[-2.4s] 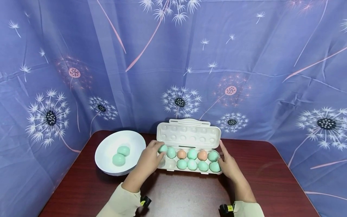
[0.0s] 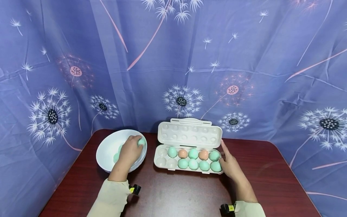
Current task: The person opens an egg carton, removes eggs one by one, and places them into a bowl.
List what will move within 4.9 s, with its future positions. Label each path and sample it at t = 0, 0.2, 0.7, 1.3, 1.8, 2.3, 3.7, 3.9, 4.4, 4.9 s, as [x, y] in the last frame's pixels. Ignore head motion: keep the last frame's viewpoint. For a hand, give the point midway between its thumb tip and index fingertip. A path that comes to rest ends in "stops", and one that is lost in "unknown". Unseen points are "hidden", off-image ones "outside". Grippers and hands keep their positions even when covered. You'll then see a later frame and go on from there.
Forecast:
mint green egg: [142, 142] [141, 144] [140, 147] [140, 150] [140, 150] hidden [127, 162] stops
left hand: [143, 140] [143, 143] [142, 145] [142, 150] [142, 149] [144, 143] [174, 148] [175, 148] [176, 150] [175, 152]

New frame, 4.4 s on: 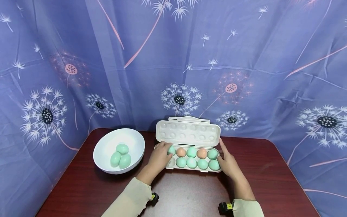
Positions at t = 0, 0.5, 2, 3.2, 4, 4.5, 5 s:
mint green egg: [171, 150] [171, 151] [161, 139] [138, 132] [137, 141] [137, 144] [137, 145]
left hand: [174, 149] [173, 150] [165, 139] [141, 132] [138, 141] [138, 145] [138, 146]

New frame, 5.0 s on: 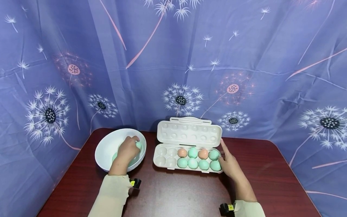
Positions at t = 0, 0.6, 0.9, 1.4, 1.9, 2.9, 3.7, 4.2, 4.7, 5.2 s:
mint green egg: [138, 145] [138, 147] [138, 147] hidden hidden [132, 150] stops
left hand: [139, 146] [140, 147] [139, 146] [144, 139] [154, 139] [176, 152] [187, 159] [187, 162] stops

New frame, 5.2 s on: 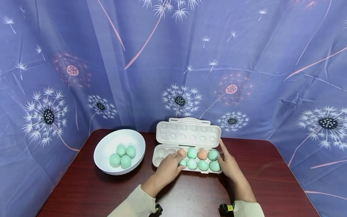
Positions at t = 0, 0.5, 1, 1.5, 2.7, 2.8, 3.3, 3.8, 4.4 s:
mint green egg: [183, 163] [182, 162] [179, 157] [173, 149] [144, 134] [142, 134] [139, 139] [138, 142] [139, 144]
left hand: [186, 163] [185, 161] [183, 156] [176, 149] [146, 132] [144, 132] [140, 136] [140, 140] [141, 142]

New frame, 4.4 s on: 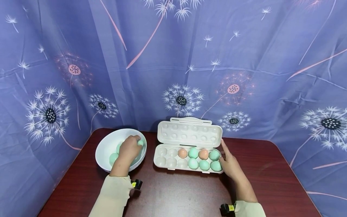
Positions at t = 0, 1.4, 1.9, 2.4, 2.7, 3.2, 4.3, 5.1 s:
mint green egg: [140, 143] [140, 146] [139, 148] [137, 150] stops
left hand: [142, 142] [143, 144] [145, 138] [157, 139] [169, 144] [182, 150] [187, 153] [187, 152]

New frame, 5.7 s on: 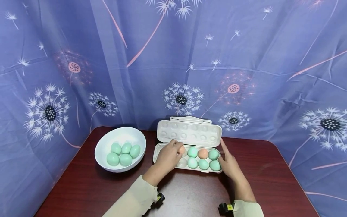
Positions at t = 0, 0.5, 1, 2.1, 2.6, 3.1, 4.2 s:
brown egg: [181, 149] [173, 148] [161, 146] [135, 146] [133, 149] [134, 151] [135, 153]
left hand: [185, 149] [177, 149] [165, 146] [137, 145] [135, 147] [136, 149] [138, 154]

